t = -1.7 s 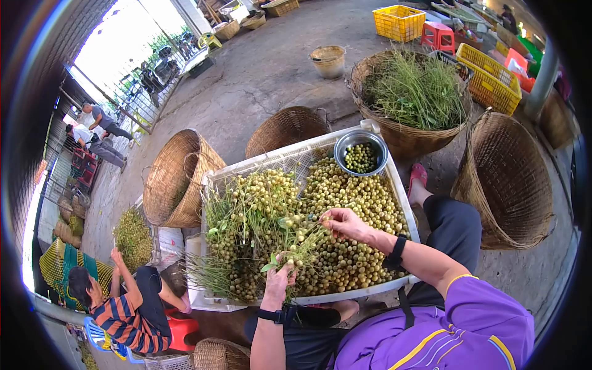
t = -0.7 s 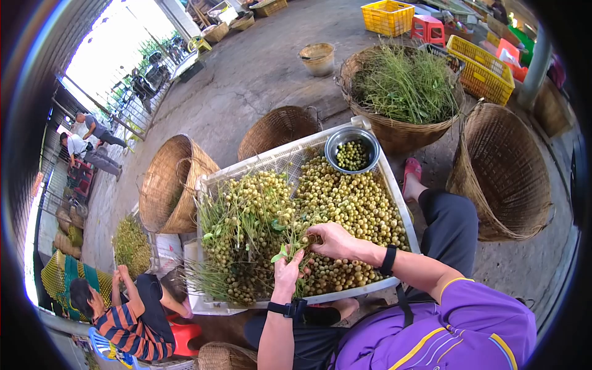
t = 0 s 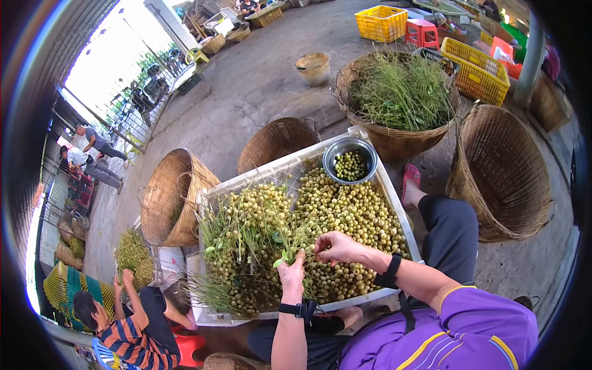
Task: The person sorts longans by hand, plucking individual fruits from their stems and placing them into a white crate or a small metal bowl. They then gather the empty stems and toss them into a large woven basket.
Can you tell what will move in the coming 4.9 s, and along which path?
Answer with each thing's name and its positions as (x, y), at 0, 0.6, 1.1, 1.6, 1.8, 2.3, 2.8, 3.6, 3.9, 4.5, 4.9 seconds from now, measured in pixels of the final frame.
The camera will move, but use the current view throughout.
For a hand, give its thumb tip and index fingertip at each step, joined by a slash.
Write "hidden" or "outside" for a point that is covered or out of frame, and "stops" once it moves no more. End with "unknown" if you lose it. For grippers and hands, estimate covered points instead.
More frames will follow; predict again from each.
leafy bunch of longan stems: (293, 242) (298, 244) (294, 245) (293, 244) (287, 247) (288, 250) (279, 259) (297, 260) (296, 257) (285, 257) (284, 266)
left hand: (301, 250)/(300, 251) (307, 257)/(302, 250) (302, 252)/(300, 247) (305, 251)/(300, 247) (296, 252)/(293, 248) (298, 259)/(296, 255) (285, 266)/(289, 265) (298, 266)/(307, 269) (299, 264)/(305, 264) (289, 265)/(292, 274) (286, 276)/(289, 272)
right hand: (318, 257)/(315, 252) (307, 249)/(312, 248) (321, 236)/(320, 243) (317, 255)/(313, 252) (325, 248)/(314, 248) (316, 250)/(310, 249) (318, 249)/(314, 253) (313, 245)/(307, 240) (310, 244)/(309, 237) (316, 241)/(320, 234) (324, 236)/(327, 233)

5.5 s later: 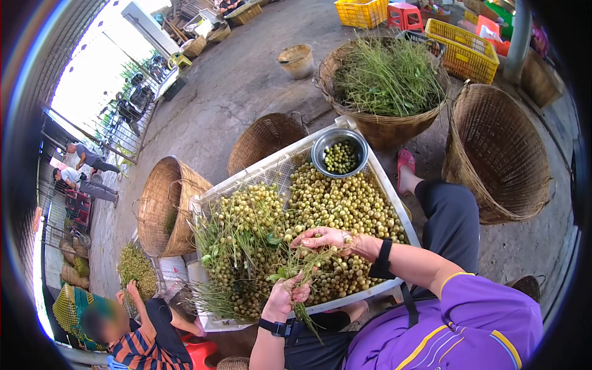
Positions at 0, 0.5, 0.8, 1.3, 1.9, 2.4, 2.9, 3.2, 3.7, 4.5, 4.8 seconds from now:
leafy bunch of longan stems: (298, 268) (291, 278) (301, 288) (310, 288) (313, 294) (310, 293) (311, 296) (314, 296) (312, 298) (317, 301) (306, 288)
left hand: (299, 273)/(310, 273) (292, 287)/(298, 280) (302, 294)/(305, 289) (309, 296)/(313, 290) (315, 303)/(319, 298) (310, 305)/(315, 299) (309, 304)/(314, 302) (317, 303)/(321, 303) (313, 304)/(317, 305) (320, 308)/(324, 306) (310, 293)/(313, 288)
right hand: (303, 242)/(293, 247) (313, 235)/(307, 227) (303, 244)/(295, 232) (318, 260)/(310, 256) (325, 266)/(324, 268) (327, 251)/(321, 253) (331, 285)/(322, 278) (320, 286)/(312, 282) (325, 290)/(316, 283) (322, 258)/(314, 260) (340, 224)/(333, 232)

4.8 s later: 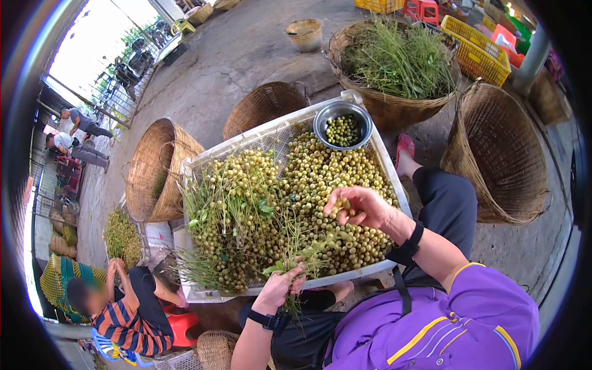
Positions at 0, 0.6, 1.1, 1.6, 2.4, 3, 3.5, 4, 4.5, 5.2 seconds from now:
leafy bunch of longan stems: (298, 261) (300, 253) (287, 246) (284, 246) (285, 244) (277, 241) (278, 243) (274, 248) (274, 250) (269, 254)
left hand: (301, 267)/(305, 262) (310, 258)/(313, 261) (286, 251)/(294, 254) (281, 251)/(293, 252) (285, 248)/(294, 259) (276, 244)/(286, 249) (279, 248)/(286, 255) (281, 254)/(294, 254) (277, 255)/(293, 259) (271, 258)/(285, 259)
right hand: (342, 195)/(333, 202) (310, 255)/(304, 245) (327, 214)/(319, 222) (302, 253)/(297, 254) (300, 245)/(289, 233) (314, 226)/(316, 232) (299, 234)/(294, 239) (309, 205)/(298, 217) (303, 202)/(298, 201) (302, 224)/(293, 236)

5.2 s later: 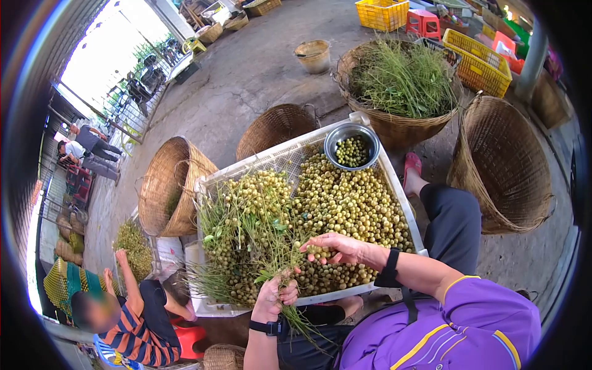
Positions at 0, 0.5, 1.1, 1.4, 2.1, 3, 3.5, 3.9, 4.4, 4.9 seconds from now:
leafy bunch of longan stems: (282, 268) (287, 268) (290, 271) (290, 269) (291, 266) (264, 262) (289, 236) (383, 100) (392, 75) (402, 77)
left hand: (284, 272)/(297, 273) (289, 273)/(304, 276) (294, 281)/(307, 283) (291, 281)/(304, 282) (294, 274)/(307, 277) (249, 256)/(258, 254) (273, 228)/(284, 222) (340, 221)/(321, 203) (323, 265)/(307, 256) (325, 268)/(320, 261)
right hand: (314, 240)/(305, 251) (325, 246)/(317, 249) (323, 258)/(315, 258) (331, 234)/(324, 239) (310, 265)/(309, 270) (317, 259)/(314, 243) (339, 263)/(342, 257) (411, 147)/(405, 143) (418, 89)/(414, 75) (427, 93)/(424, 76)

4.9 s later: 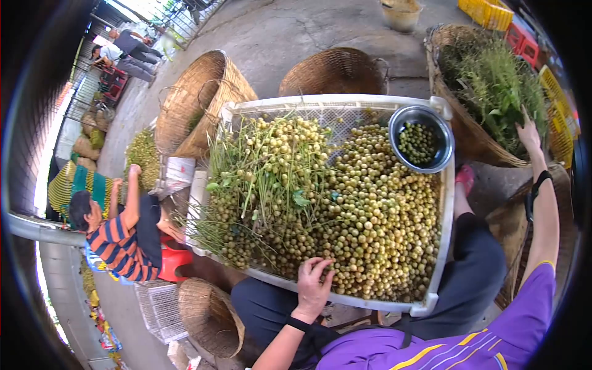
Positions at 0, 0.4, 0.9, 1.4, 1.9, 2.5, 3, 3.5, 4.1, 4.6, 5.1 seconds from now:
left hand: (332, 272)/(330, 262) (317, 276)/(310, 271) (298, 260)/(299, 254) (281, 288)/(280, 285) (306, 286)/(306, 284) (319, 289)/(318, 287) (292, 297)/(295, 300) (283, 296)/(291, 307) (319, 293)/(324, 296) (285, 259)/(289, 258) (286, 242)/(285, 239)
right hand: (518, 124)/(523, 104) (537, 195)/(537, 171) (360, 298)/(360, 283) (331, 293)/(332, 289) (327, 290)/(327, 288) (325, 295)/(327, 292) (332, 301)/(332, 294) (342, 296)/(344, 295) (326, 305)/(330, 299) (330, 300)/(327, 294) (335, 297)/(331, 292)

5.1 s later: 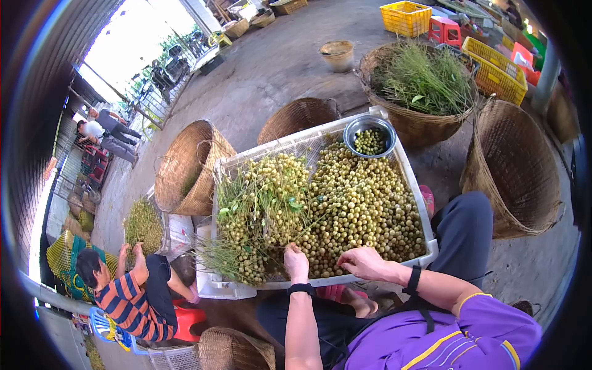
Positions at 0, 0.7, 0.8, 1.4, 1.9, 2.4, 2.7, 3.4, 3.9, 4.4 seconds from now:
small longan sprig: hidden hidden hidden (327, 209) (330, 205) (330, 219) (326, 225) (327, 226) (321, 224) (322, 218)
left hand: (293, 244)/(291, 245) (313, 223)/(314, 226) (319, 220)/(319, 221) (315, 220)/(314, 223) (305, 217)/(306, 221) (303, 234)/(306, 242) (306, 245)/(311, 253) (310, 240)/(316, 247) (306, 237)/(308, 247) (309, 233)/(316, 242)
right hand: (346, 265)/(342, 264) (348, 257)/(344, 256) (350, 255)/(345, 254) (356, 246)/(350, 246) (358, 223)/(352, 224) (356, 190)/(338, 202) (342, 204)/(333, 203) (338, 215)/(329, 203) (345, 209)/(337, 208) (344, 186)/(331, 200)

